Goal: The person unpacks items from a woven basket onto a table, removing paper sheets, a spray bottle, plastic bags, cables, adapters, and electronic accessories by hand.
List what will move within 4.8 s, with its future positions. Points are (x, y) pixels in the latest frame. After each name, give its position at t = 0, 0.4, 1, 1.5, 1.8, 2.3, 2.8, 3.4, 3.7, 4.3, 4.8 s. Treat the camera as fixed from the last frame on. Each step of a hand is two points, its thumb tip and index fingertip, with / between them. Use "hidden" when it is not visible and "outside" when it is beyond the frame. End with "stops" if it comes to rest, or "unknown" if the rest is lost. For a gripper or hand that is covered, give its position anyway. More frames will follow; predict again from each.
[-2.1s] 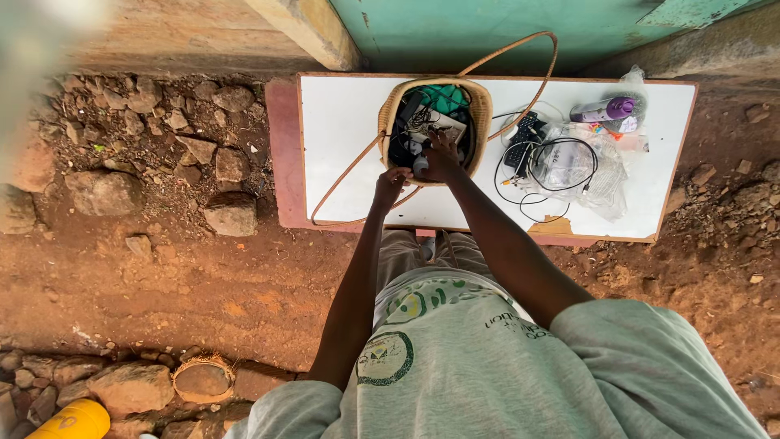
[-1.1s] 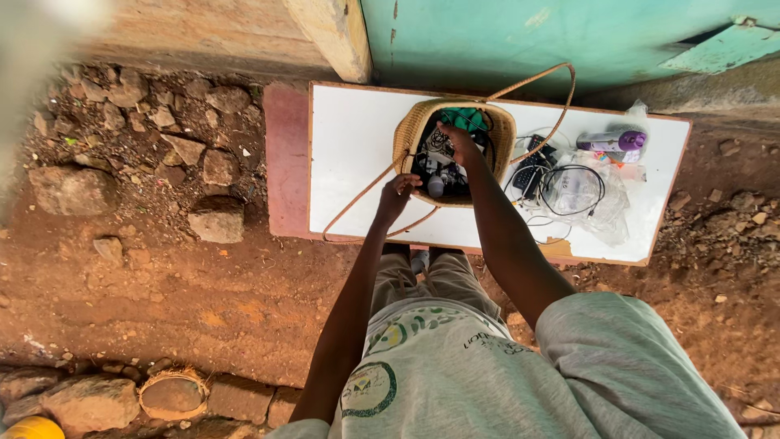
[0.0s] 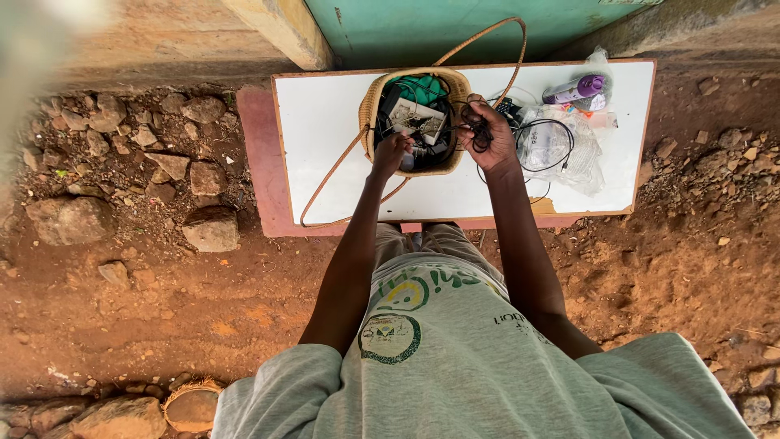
coiled thin black cable: (477, 129) (422, 134) (446, 129) (460, 133) (510, 139) (582, 147) (564, 141) stops
cream patterned box: (417, 121) (417, 121) (417, 121) (417, 121) (417, 121) (417, 121) (417, 121) (417, 121) (417, 121) (431, 120) (468, 115)
small black strap-like accessory: (417, 123) (417, 123) (417, 123) (417, 123) (417, 123) (417, 123) (417, 123) (417, 123) (417, 123) (417, 123) (474, 119)
left hand: (407, 133)/(412, 134) (392, 113)/(420, 114) (420, 129)/(420, 115) (457, 115)/(470, 120) (494, 140)/(498, 126) (559, 159)/(564, 143) (542, 162)/(544, 148) (415, 149)/(416, 142) (400, 148)/(402, 139) (403, 158)/(406, 151) (428, 139)/(424, 129)
right hand: (477, 105)/(476, 104) (426, 149)/(432, 121) (453, 140)/(462, 122) (444, 145)/(457, 130) (501, 139)/(500, 136) (572, 143)/(580, 142) (552, 160)/(566, 145) (448, 160)/(450, 147) (432, 149)/(437, 120) (441, 144)/(441, 132) (470, 150)/(476, 148)

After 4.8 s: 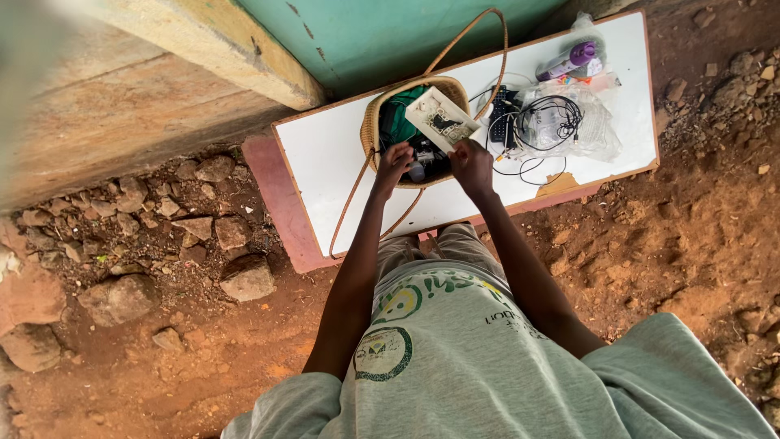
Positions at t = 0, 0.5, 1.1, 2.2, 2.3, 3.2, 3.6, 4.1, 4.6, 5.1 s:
cream patterned box: (441, 119) (433, 123) (417, 123) (477, 144) (475, 144) (494, 115) (463, 114) stops
small black strap-like accessory: (445, 123) (440, 129) (434, 137) (488, 170) (492, 160) (504, 142) (538, 133) stops
left hand: (410, 150)/(407, 141) (424, 138)/(414, 119) (410, 136)/(394, 118) (478, 152)/(459, 146) (482, 151)/(464, 140) (471, 165)/(458, 158) (475, 168)/(466, 162) (457, 167)/(453, 163) (383, 180)/(384, 177) (376, 172)/(377, 169)
right hand: (450, 153)/(455, 150) (446, 151)/(453, 140) (449, 126)/(451, 127) (477, 171)/(486, 174) (480, 156)/(485, 162) (498, 130)/(506, 122) (534, 132)/(539, 127) (508, 128)/(526, 108) (404, 170)/(403, 151) (413, 147)/(411, 146)

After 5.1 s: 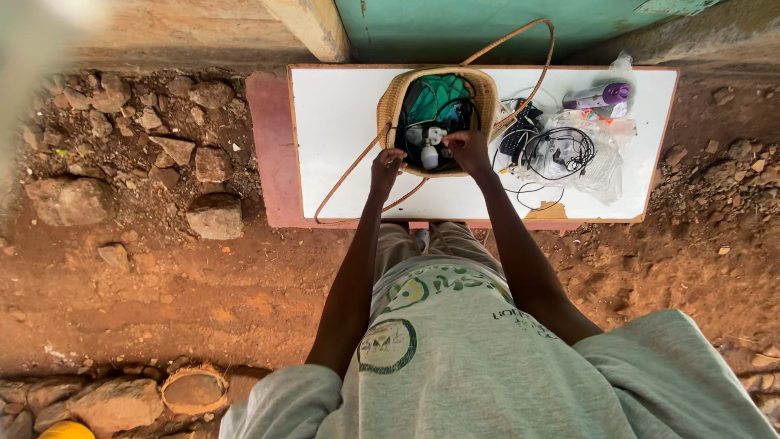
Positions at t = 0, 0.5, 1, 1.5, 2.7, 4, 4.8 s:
white light bulb: (429, 156) (428, 132) (425, 135) (430, 136) (489, 159) (499, 146) hidden
white multi-plug adapter: (436, 135) (442, 148) hidden hidden (446, 144) (487, 161) (533, 162)
left hand: (402, 153)/(403, 149) (439, 165)/(449, 147) (419, 142)/(424, 144) (410, 152)/(414, 153) (453, 139)/(436, 133) (496, 154)/(482, 148) (533, 160)/(519, 147)
right hand: (447, 139)/(444, 137) (440, 120)/(435, 116) (427, 142)/(445, 118) (415, 140)/(433, 120) (479, 162)/(481, 152) (508, 135)/(508, 127) (534, 161)/(531, 163)

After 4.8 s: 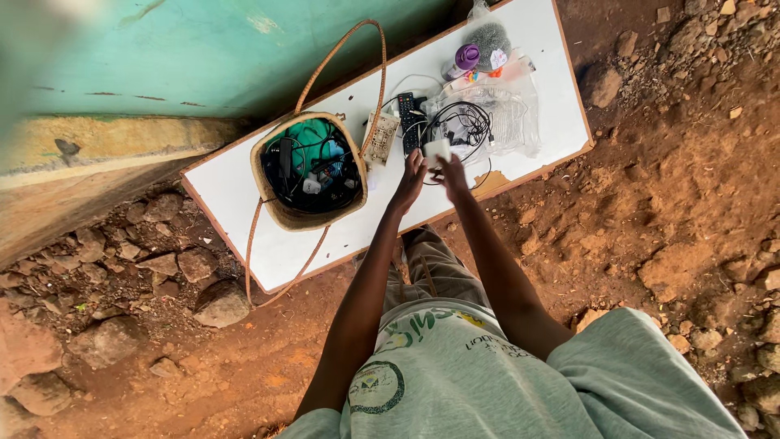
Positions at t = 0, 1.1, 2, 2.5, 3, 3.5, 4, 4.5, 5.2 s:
white multi-plug adapter: (436, 152) (453, 125) (448, 118) stops
small white plug: (312, 184) (312, 184) (312, 184) (312, 184) (331, 185) (353, 186) (471, 128) (460, 131) (434, 129)
left hand: (425, 158)/(415, 145) (388, 178)/(391, 173) (302, 208)/(307, 203) (303, 204)/(309, 200) (299, 211)/(305, 207) (337, 195)/(334, 185) (371, 191)/(366, 180) (369, 192)/(365, 182) (299, 202)/(299, 194)
right hand: (436, 152)/(439, 151) (441, 145)/(452, 126) (343, 185)/(338, 163) (305, 194)/(299, 172) (299, 181)/(298, 171) (350, 188)/(364, 179) (457, 126)/(479, 113) (451, 136)/(462, 117) (325, 199)/(320, 185)

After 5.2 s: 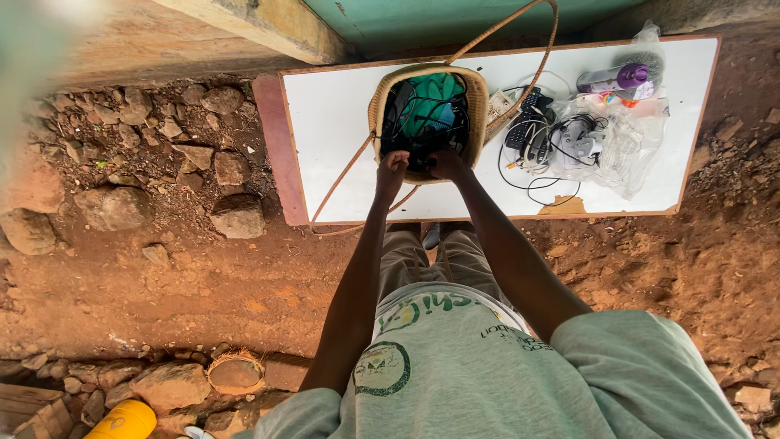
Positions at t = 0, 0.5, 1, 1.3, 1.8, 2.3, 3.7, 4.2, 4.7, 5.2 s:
black power adapter: hidden (450, 150) (506, 164) (575, 165) (609, 148) (609, 158) stops
slim black stick-shaped device: hidden hidden hidden hidden hidden hidden hidden (450, 128) (460, 136) (471, 123)
left hand: (405, 158)/(407, 150) (418, 153)/(417, 145) (512, 157)/(510, 146) (578, 169)/(580, 152) (572, 161)/(572, 153) (447, 155)/(449, 147) (410, 162)/(412, 152) (411, 158)/(413, 150) (435, 175)/(423, 141) (421, 175)/(429, 172)
right hand: (424, 165)/(426, 149) (433, 139)/(437, 151) (514, 169)/(522, 162) (581, 163)/(590, 157) (611, 148)/(619, 141) (488, 180)/(504, 165) (428, 138)/(441, 121) (444, 133)/(449, 133) (448, 150)/(445, 164) (461, 138)/(461, 159)

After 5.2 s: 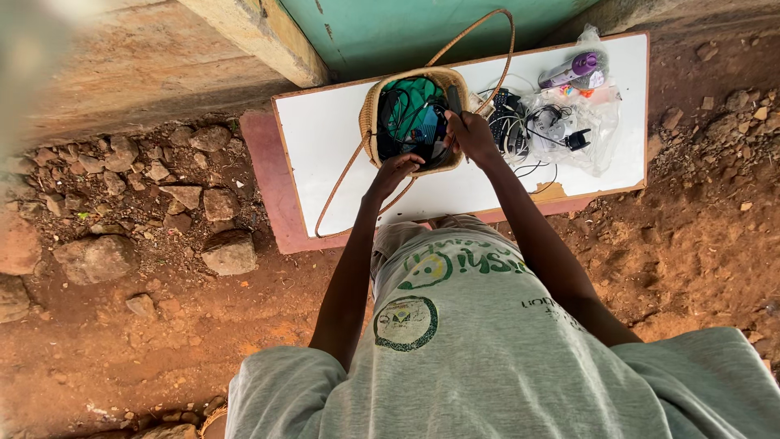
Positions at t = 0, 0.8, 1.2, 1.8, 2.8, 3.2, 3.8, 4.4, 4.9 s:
slim black stick-shaped device: (455, 102) (470, 132) (552, 142) (585, 135) (581, 126) stops
black cable with metal connectors: hidden hidden hidden hidden (415, 118) (417, 113) (433, 110) (475, 116) (486, 84)
left hand: (415, 163)/(421, 161) (479, 124)/(473, 116) (541, 130)/(532, 114) (511, 145)/(506, 137) (382, 145)/(384, 139) (375, 148)/(377, 141) (417, 133)/(416, 135) (380, 125)/(388, 127) (400, 139)/(397, 133)
right hand: (449, 112)/(451, 133) (487, 143)/(486, 142) (562, 148)/(558, 147) (582, 135)/(583, 130) (382, 135)/(401, 129) (394, 138)/(407, 127) (430, 131)/(431, 146) (480, 126)/(480, 132) (500, 91)/(484, 97)

